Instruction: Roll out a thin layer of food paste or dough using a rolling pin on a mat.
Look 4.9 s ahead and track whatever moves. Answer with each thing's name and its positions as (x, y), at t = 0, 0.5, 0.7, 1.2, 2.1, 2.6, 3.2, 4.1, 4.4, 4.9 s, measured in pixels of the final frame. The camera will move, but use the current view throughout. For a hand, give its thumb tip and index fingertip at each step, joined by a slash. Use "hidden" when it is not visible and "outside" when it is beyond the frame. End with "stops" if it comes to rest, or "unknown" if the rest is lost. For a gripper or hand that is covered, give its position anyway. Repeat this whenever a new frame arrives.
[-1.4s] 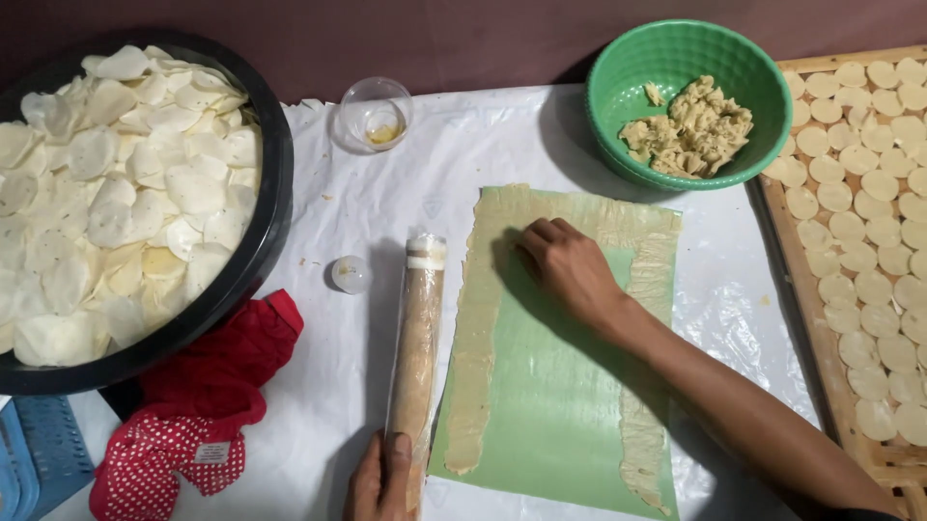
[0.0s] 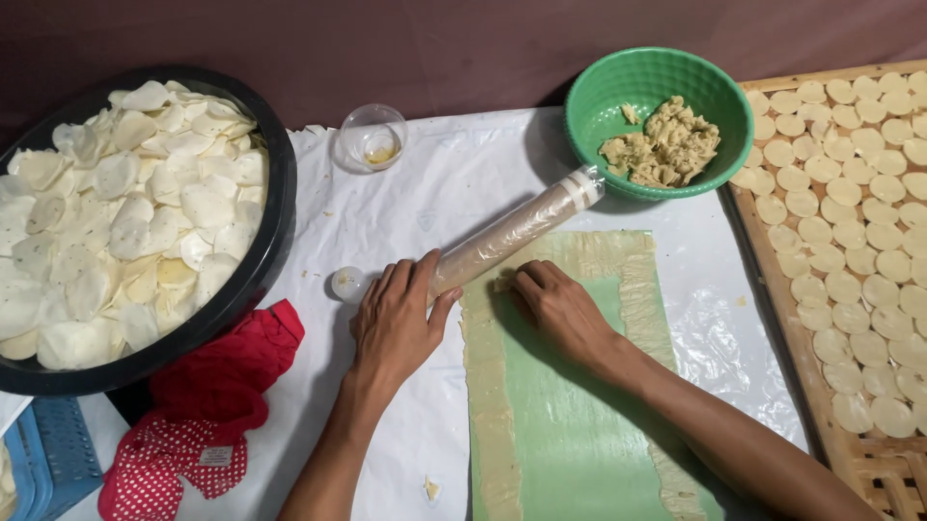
plastic-wrapped wooden rolling pin: (485, 249) (494, 253) (489, 261) (485, 285) (501, 315) (510, 339) (515, 353) (498, 275) (505, 299) (520, 352)
small dough scrap: (501, 284) (498, 292) (497, 296) (493, 304) hidden hidden hidden hidden hidden hidden
left hand: (456, 291)/(432, 254) (465, 288)/(460, 243) (452, 293)/(464, 254) (459, 298)/(462, 272) (478, 306)/(457, 260) (495, 339)/(467, 296) (499, 377)/(480, 328) (465, 210)/(417, 181) (476, 276)/(443, 235) (524, 378)/(485, 320)
right hand: (506, 295)/(512, 295) (498, 296)/(498, 296) (487, 317)/(488, 308) (485, 229)/(503, 195) (506, 310)/(519, 254) (525, 345)/(525, 289) (537, 350)/(538, 295) (495, 200)/(514, 175) (498, 262)/(511, 211) (617, 382)/(600, 334)

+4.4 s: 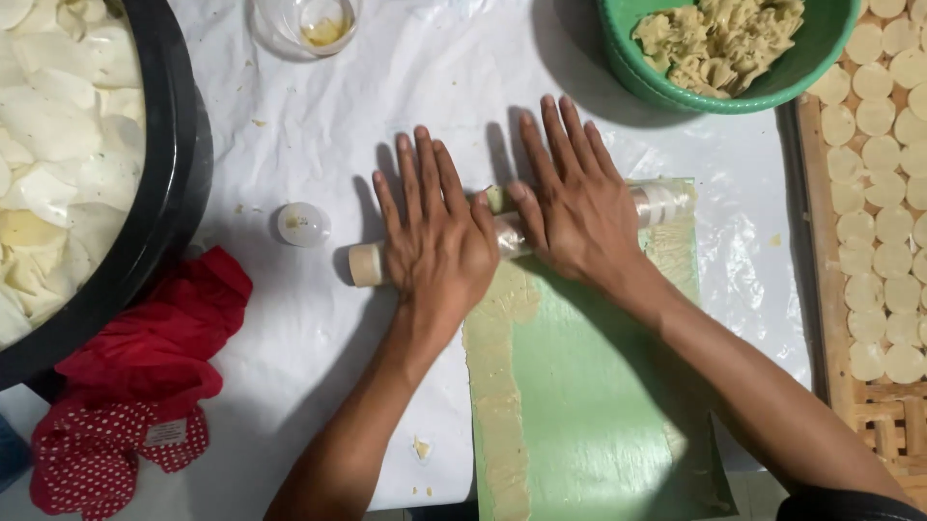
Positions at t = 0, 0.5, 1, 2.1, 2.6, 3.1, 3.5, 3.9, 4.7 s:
plastic-wrapped wooden rolling pin: (519, 233) (539, 301) (602, 211) (619, 198) (610, 205) (624, 199) (624, 197) (626, 190) (623, 189)
left hand: (482, 202)/(437, 146) (540, 326)/(495, 261) (586, 239)/(575, 191) (621, 167)/(584, 85) (632, 166)/(589, 88) (636, 163)/(592, 89) (636, 158)/(590, 85) (637, 154)/(591, 82) (634, 151)/(587, 79)
right hand: (513, 187)/(531, 112) (658, 341)/(640, 282) (779, 133)/(779, 100) outside (714, 22)/(717, 19) (713, 7)/(719, 7) (734, 10)/outside outside outside/(727, 0)

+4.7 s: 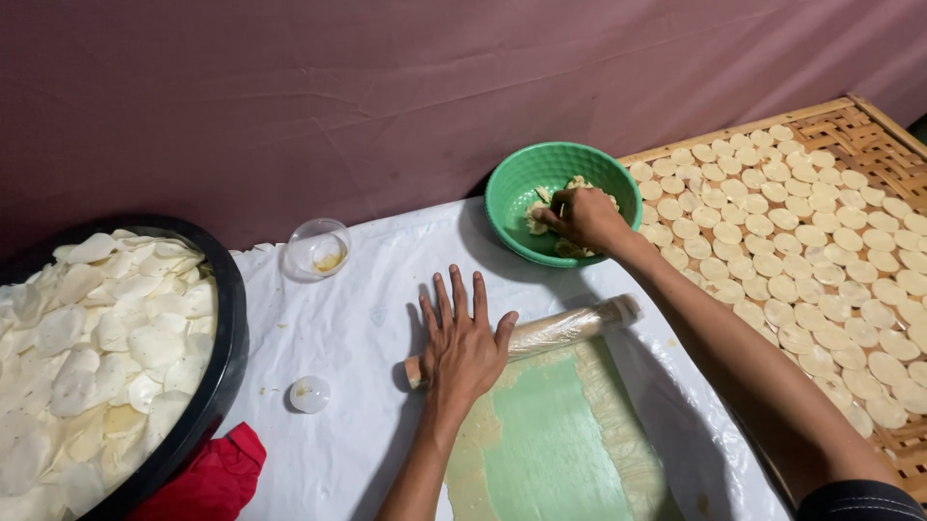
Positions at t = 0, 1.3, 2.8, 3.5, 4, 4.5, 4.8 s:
plastic-wrapped wooden rolling pin: (521, 340) (520, 328) (524, 353) (495, 371) (491, 377) (512, 406) (508, 396)
small dough lump: hidden (518, 370) hidden (482, 399) (507, 430) stops
left hand: (516, 313)/(477, 277) (498, 290)/(464, 264) (488, 381)/(479, 355) (460, 353)/(441, 323) (453, 366)/(433, 317) (505, 425)/(470, 383) (466, 350)/(421, 323)
right hand: (545, 216)/(559, 219) (520, 367)/(529, 363) (495, 435)/(494, 393) (522, 444)/(490, 404) (482, 336)/(493, 324) (517, 395)/(509, 343) (493, 353)/(498, 308)

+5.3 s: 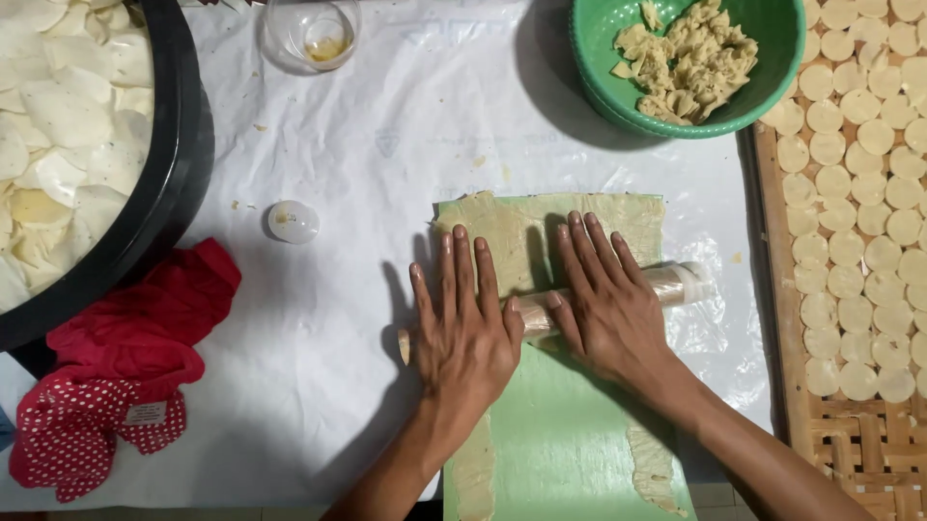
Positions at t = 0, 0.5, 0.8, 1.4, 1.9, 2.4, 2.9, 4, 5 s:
plastic-wrapped wooden rolling pin: (547, 313) (562, 333) (558, 322) (568, 360) (577, 386) (581, 389) (586, 365) (581, 306) (564, 274)
left hand: (511, 294)/(480, 239) (531, 337)/(499, 283) (535, 287)/(480, 228) (534, 360)/(497, 306) (555, 412)/(515, 353) (505, 444)/(483, 391) (469, 413)/(435, 373) (447, 350)/(441, 307) (407, 296)/(413, 278)
right hand: (544, 292)/(557, 226) (566, 346)/(580, 276) (546, 255)/(566, 186) (573, 351)/(593, 282) (592, 401)/(606, 337) (618, 423)/(589, 361) (606, 383)/(601, 337) (548, 329)/(555, 286) (552, 296)/(552, 241)

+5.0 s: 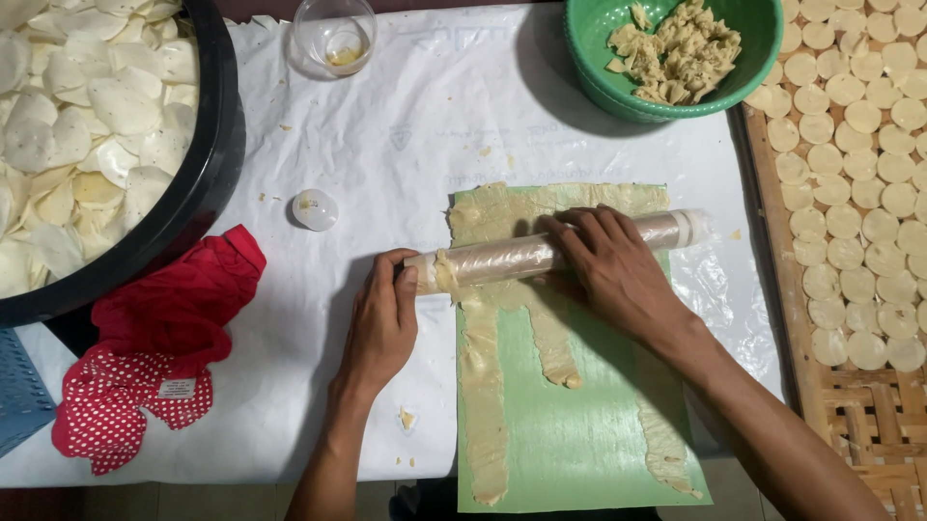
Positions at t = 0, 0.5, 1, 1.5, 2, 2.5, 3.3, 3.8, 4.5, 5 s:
plastic-wrapped wooden rolling pin: (555, 250) (559, 316) (527, 337) (517, 305) (499, 266) (501, 311) (508, 335) (396, 286) (387, 294) (377, 307)
green mat with thin dough layer: (571, 342) (571, 342) (571, 342) (550, 285) (550, 258) stops
left hand: (410, 270)/(416, 257) (447, 292)/(434, 266) (537, 301)/(512, 253) (510, 328)/(515, 288) (503, 206)/(473, 170) (510, 293)/(486, 243) (513, 355)/(511, 306) (407, 312)/(378, 264) (403, 320)/(376, 282) (401, 313)/(370, 276)
right hand: (546, 274)/(544, 223) (538, 339)/(556, 311) (574, 457)/(567, 387) (603, 420)/(589, 405) (556, 243)/(569, 213) (561, 294)/(576, 232) (594, 427)/(560, 381) (637, 314)/(639, 286) outside outside

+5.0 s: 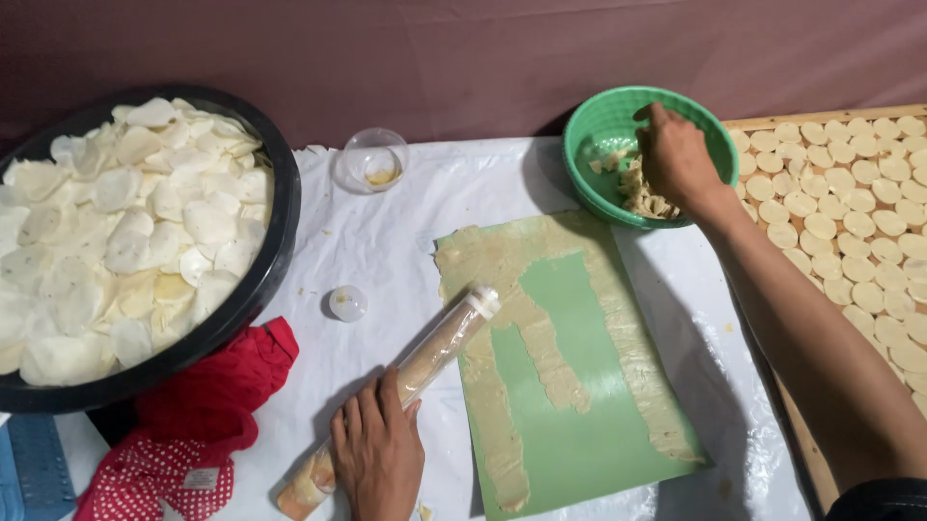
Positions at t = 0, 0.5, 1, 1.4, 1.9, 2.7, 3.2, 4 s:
plastic-wrapped wooden rolling pin: (390, 401) (383, 392) (387, 394) (395, 391) (395, 395) (461, 331) (456, 332) (460, 344)
small dough lump: hidden (494, 327) (489, 331) (505, 325) (503, 334) (500, 350) stops
left hand: (411, 409)/(385, 370) (407, 396)/(380, 360) (411, 398)/(384, 362) (417, 396)/(392, 362) (416, 401)/(392, 366) (472, 345)/(463, 313) (463, 294)/(436, 269) (468, 314)/(443, 275)
right hand: (644, 131)/(647, 119) (509, 346)/(504, 322) (498, 348)/(487, 343) (500, 346)/(496, 340) (528, 360)/(506, 334) (537, 349)/(534, 340) (498, 290)/(501, 244) (492, 287)/(506, 237)

